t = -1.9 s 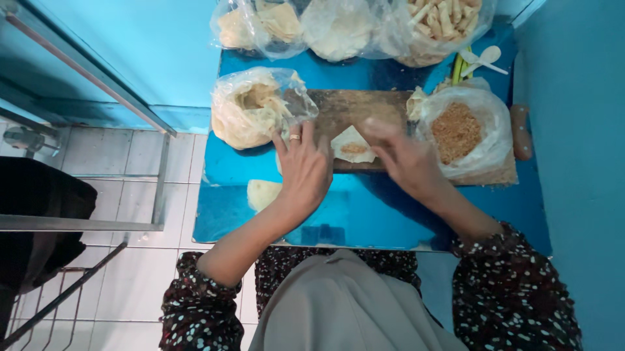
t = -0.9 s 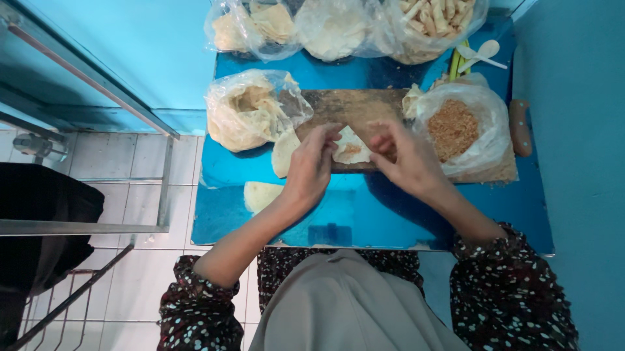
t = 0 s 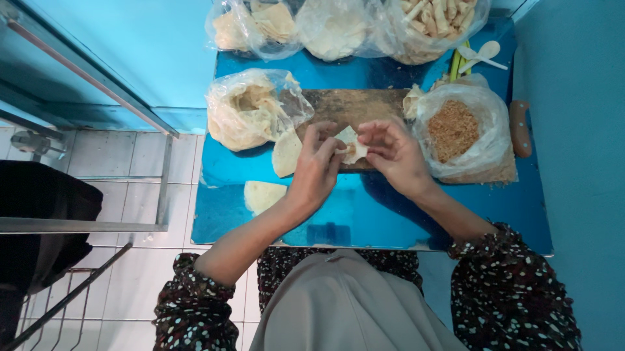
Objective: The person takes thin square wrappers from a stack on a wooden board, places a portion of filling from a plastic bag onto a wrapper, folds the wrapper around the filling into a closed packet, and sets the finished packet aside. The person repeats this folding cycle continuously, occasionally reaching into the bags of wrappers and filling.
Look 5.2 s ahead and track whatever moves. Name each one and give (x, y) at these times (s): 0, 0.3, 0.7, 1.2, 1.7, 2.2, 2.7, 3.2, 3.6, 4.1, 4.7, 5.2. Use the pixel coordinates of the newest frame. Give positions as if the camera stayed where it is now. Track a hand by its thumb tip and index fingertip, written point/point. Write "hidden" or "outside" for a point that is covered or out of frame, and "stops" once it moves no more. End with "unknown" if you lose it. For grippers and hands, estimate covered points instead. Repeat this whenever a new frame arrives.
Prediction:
left hand: (339, 155)/(340, 149) (337, 155)/(338, 150) (336, 159)/(335, 155) (340, 167)/(336, 156) (337, 155)/(337, 143) (337, 154)/(336, 145) (341, 150)/(338, 145) (342, 154)/(340, 144) (344, 162)/(340, 158) (343, 161)/(342, 155) (346, 148)/(342, 141) (330, 153)/(327, 146)
right hand: (368, 155)/(366, 129) (355, 149)/(360, 126) (356, 152)/(356, 131) (351, 172)/(353, 143) (348, 163)/(354, 133) (351, 164)/(354, 139) (352, 146)/(355, 129) (353, 145)/(354, 133) (369, 152)/(369, 135) (365, 154)/(364, 135) (355, 149)/(356, 137) (355, 150)/(358, 138)

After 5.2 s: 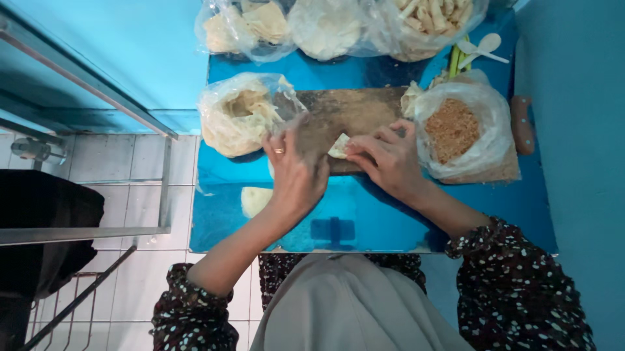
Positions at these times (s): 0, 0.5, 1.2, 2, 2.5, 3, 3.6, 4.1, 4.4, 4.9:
left hand: (324, 161)/(321, 155) (332, 162)/(335, 148) (332, 152)/(328, 145) (345, 154)/(344, 145) (339, 147)/(336, 142) (337, 149)/(337, 143) (336, 149)/(334, 143) (318, 135)/(315, 106) (293, 131)/(299, 101) (304, 138)/(309, 110)
right hand: (350, 158)/(353, 145) (352, 158)/(354, 147) (353, 157)/(355, 148) (352, 152)/(354, 143) (348, 148)/(347, 138) (346, 147)/(346, 133) (345, 139)/(349, 127) (338, 135)/(335, 126) (336, 122)/(330, 97) (336, 150)/(319, 129)

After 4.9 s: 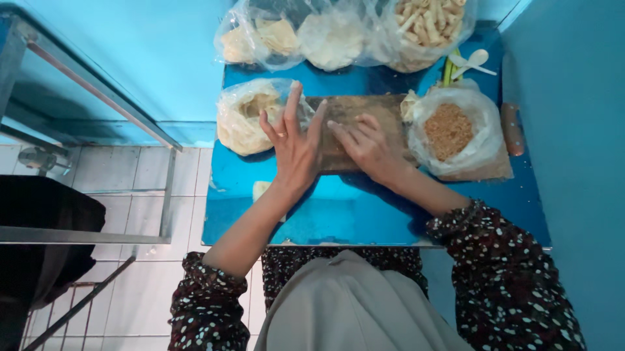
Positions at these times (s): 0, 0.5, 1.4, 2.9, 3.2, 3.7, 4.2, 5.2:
thin pale wrapper: (293, 152) (293, 152) (293, 152) (287, 206) (287, 210) (415, 147) (415, 142) (396, 154)
small stack of pale wrappers: (262, 192) (262, 192) (262, 192) (286, 215) (279, 216) (411, 154) (413, 148) (390, 161)
left hand: (318, 129)/(324, 102) (345, 145)/(350, 132) (243, 138)/(218, 113) (276, 197)/(258, 175) (273, 203)/(231, 184) (230, 213)/(196, 214) (231, 216)/(203, 203) (347, 181)/(329, 141)
right hand: (346, 141)/(332, 120) (362, 132)/(348, 118) unknown

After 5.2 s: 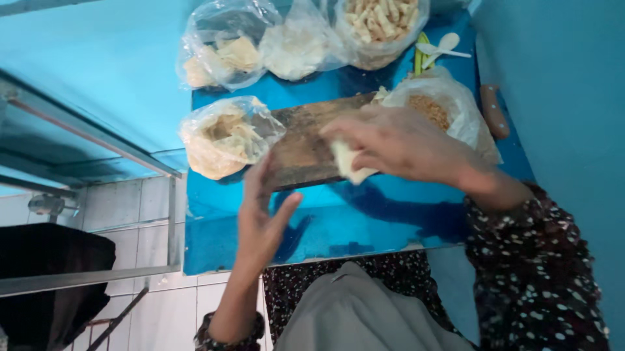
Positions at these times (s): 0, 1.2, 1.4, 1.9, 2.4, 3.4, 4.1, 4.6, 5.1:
thin pale wrapper: (350, 161) (328, 135) (318, 140) (295, 152) (294, 152) (292, 153) (298, 151) (287, 158) (305, 150)
small stack of pale wrappers: (353, 168) (285, 207) (278, 202) (261, 207) stops
left hand: (298, 198)/(273, 158) (280, 212)/(268, 184) (285, 205)/(269, 180) (329, 189)/(318, 157) (324, 187)/(310, 160) (329, 195)/(302, 161) (328, 197)/(301, 162) (326, 198)/(298, 163) (335, 195)/(315, 160)
right hand: (356, 168)/(332, 133) (326, 124)/(314, 114) (317, 134)/(302, 121) (285, 138)/(247, 138) (265, 152)/(240, 164) (314, 159)/(282, 140) (304, 126)/(273, 117) (278, 139)/(251, 134) (363, 113)/(347, 79)

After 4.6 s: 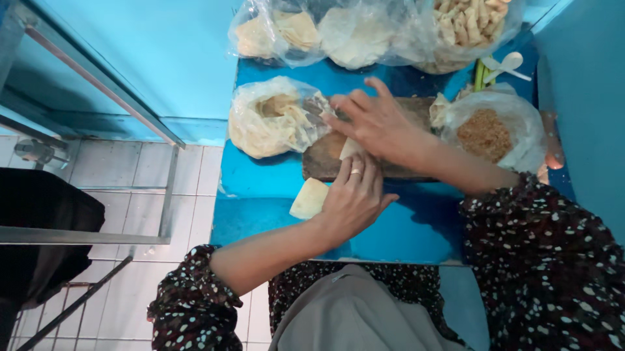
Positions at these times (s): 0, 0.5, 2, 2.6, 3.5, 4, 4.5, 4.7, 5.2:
thin pale wrapper: (352, 149) (380, 143) (366, 147) (382, 142) (391, 146) (390, 144) (391, 138) (389, 137) (391, 144)
left hand: (394, 199)/(371, 157) (405, 198)/(392, 157) (346, 159)/(350, 138) (356, 159)/(355, 155) (371, 151)/(375, 143) (380, 151)/(383, 141) (376, 158)/(376, 147) (380, 152)/(379, 147) (384, 162)/(386, 151)
right hand: (353, 127)/(326, 117) (470, 117)/(468, 76) (364, 153)/(362, 122) (403, 134)/(404, 96) (403, 147)/(405, 109) (396, 145)/(402, 107) (400, 160)/(395, 123) (397, 151)/(394, 124) (396, 155)/(397, 131)

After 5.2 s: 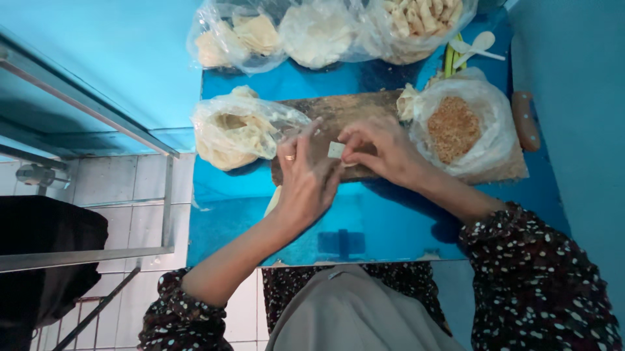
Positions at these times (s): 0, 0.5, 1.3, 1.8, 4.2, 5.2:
plastic bag of finished rolls: (422, 24) (422, 24) (422, 24) (422, 24) outside outside
left hand: (335, 169)/(335, 159) (334, 165)/(332, 158) (319, 148)/(321, 127) (291, 138)/(278, 108) outside outside
right hand: (348, 160)/(344, 137) (344, 157)/(341, 138) (337, 145)/(333, 134) (343, 133)/(333, 101) outside (431, 11)/outside

